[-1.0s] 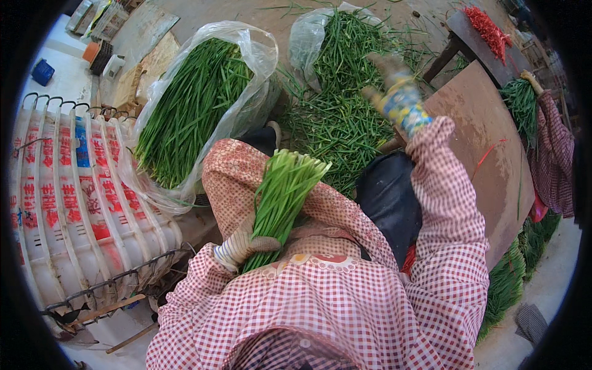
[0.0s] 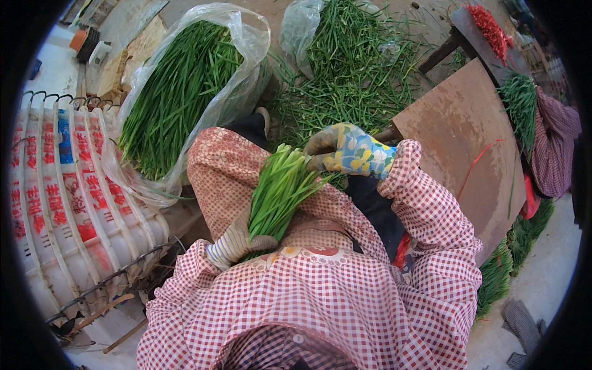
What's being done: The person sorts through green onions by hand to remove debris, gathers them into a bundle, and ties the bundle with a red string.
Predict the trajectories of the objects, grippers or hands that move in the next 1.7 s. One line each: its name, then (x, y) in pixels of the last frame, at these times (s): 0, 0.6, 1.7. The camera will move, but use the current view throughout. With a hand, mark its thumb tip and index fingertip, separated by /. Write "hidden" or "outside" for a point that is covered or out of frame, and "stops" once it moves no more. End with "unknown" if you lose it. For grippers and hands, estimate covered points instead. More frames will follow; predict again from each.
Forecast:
bunch of green onions: (278, 194) (278, 197) (261, 185)
left hand: (278, 244)/(281, 199) (278, 248)/(279, 201) (258, 242)/(272, 203)
right hand: (312, 167)/(309, 158) (350, 75)/(351, 72) (320, 187)/(291, 118)

